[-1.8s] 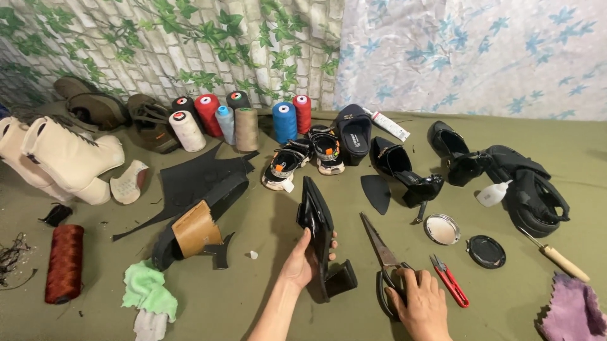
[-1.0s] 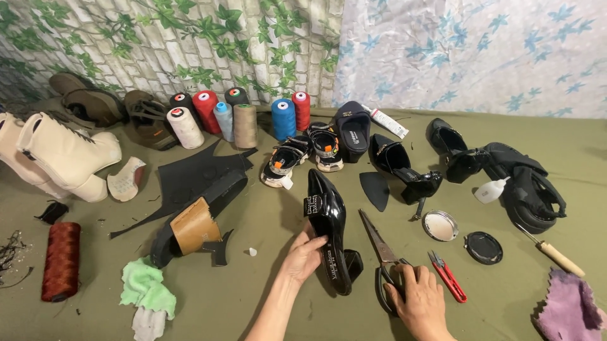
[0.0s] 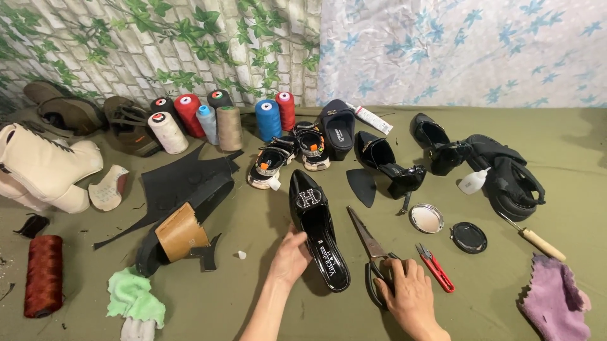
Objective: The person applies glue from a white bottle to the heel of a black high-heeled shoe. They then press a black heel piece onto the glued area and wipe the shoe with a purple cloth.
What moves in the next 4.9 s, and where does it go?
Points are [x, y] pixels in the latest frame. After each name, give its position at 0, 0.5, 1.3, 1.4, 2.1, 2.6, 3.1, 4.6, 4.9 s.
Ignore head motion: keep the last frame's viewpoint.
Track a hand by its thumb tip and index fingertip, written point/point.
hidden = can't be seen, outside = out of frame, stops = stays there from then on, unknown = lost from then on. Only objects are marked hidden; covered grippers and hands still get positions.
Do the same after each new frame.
black patent heeled mule with silver buckle: [316, 228] [311, 233] [315, 234] [315, 232] [317, 210] [320, 210] [319, 213] [321, 216] [306, 216]
left hand: [307, 235]/[306, 220] [285, 222]/[307, 208] [289, 222]/[327, 219] [290, 222]/[328, 218] [303, 205]/[324, 200] [307, 203]/[325, 202] [307, 204]/[329, 200] [314, 204]/[326, 204] [304, 199]/[321, 200]
right hand: [378, 280]/[387, 266] [378, 280]/[389, 268] [378, 278]/[388, 264] [376, 278]/[388, 266] [376, 279]/[387, 267] [376, 279]/[388, 266] [376, 276]/[387, 267] [393, 274]/[391, 277] [393, 271]/[392, 277]

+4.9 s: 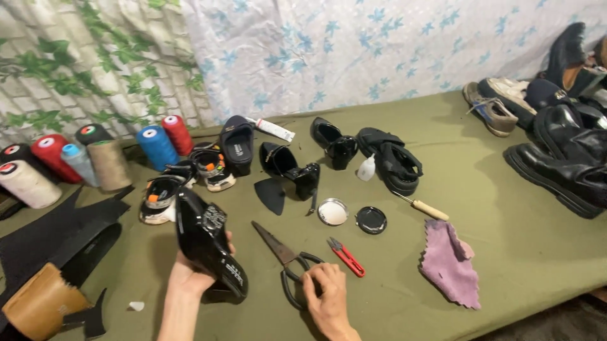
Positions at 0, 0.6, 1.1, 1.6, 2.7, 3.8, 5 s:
black patent heeled mule with silver buckle: [207, 242] [205, 246] [220, 241] [224, 238] [226, 242] [207, 237] [177, 249]
left hand: [200, 225]/[222, 221] [205, 224]/[225, 219] [207, 229]/[223, 222] [208, 224]/[225, 229] [213, 227]/[209, 222] [209, 234]/[218, 220] [172, 244]/[190, 228]

